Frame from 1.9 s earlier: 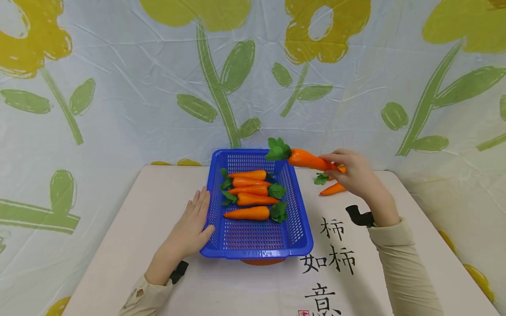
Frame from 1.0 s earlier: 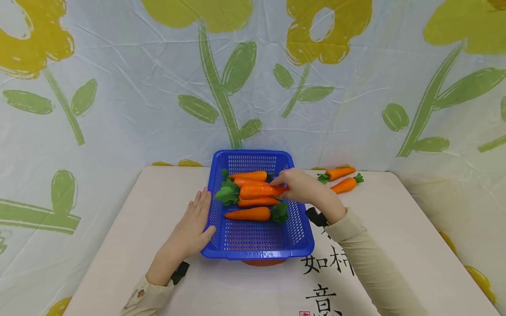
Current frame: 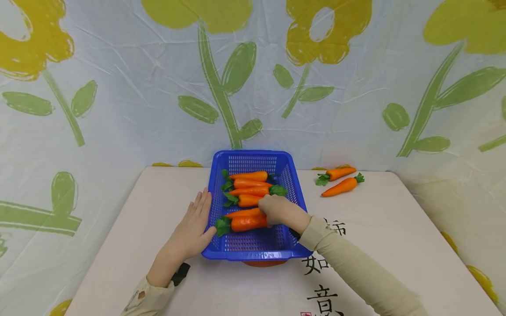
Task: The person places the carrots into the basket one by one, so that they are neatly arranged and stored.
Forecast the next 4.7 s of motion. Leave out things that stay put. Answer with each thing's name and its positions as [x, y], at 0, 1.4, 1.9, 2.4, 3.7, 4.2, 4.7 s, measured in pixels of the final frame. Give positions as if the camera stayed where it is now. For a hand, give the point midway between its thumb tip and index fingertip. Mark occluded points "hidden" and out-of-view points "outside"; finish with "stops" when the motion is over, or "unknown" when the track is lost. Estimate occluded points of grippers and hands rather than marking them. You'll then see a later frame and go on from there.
right hand: [269, 223] [266, 211] [283, 195] [330, 168] unknown

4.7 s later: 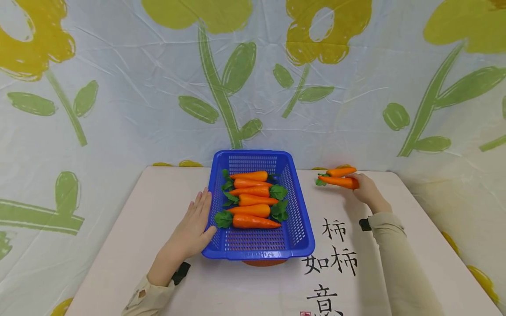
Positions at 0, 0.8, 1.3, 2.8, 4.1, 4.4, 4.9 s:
orange toy carrot with green leaves: [342, 182] [334, 162] [312, 164] [253, 228] [253, 232] [252, 232] [254, 242]
right hand: [352, 182] [344, 165] [321, 167] [260, 227] [269, 234] [264, 230] [269, 229]

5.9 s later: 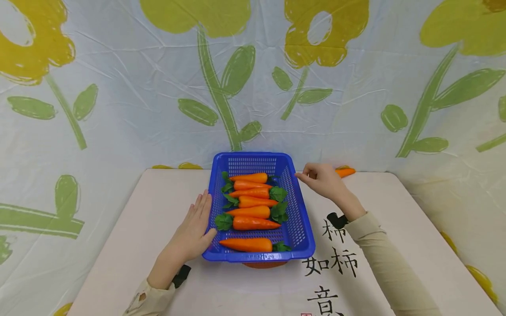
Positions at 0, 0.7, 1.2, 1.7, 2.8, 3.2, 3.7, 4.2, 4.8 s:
orange toy carrot with green leaves: [342, 173] [342, 173] [337, 174] [337, 174] [333, 188] [338, 193] [336, 186] [329, 170] [310, 161]
right hand: [302, 179] [348, 164] [345, 176] [338, 176] [344, 187] [351, 192] [351, 188] [342, 176] [323, 170]

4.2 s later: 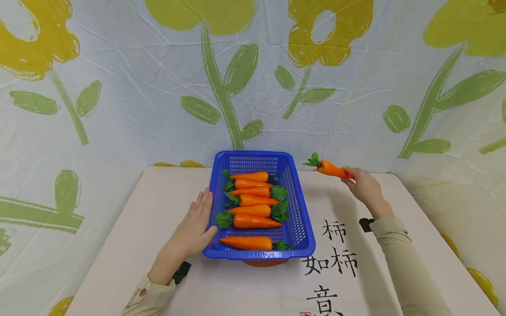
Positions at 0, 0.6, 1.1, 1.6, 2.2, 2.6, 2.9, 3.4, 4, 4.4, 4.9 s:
orange toy carrot with green leaves: [254, 243] [254, 243] [254, 243] [254, 243] [254, 243] [254, 241] [255, 239] [255, 237] [250, 233] [252, 234] [246, 235]
orange toy carrot with green leaves: [330, 169] [312, 161] [282, 177] [255, 204] [244, 237] [241, 243] [245, 243] stops
right hand: [344, 176] [324, 169] [298, 184] [278, 210] [264, 239] [261, 248] [267, 247] [269, 246] [265, 247] [266, 246] [248, 244]

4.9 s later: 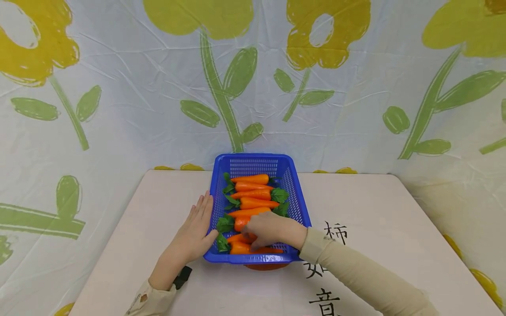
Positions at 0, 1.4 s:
orange toy carrot with green leaves: [247, 238] [259, 236]
right hand: [249, 247] [252, 231]

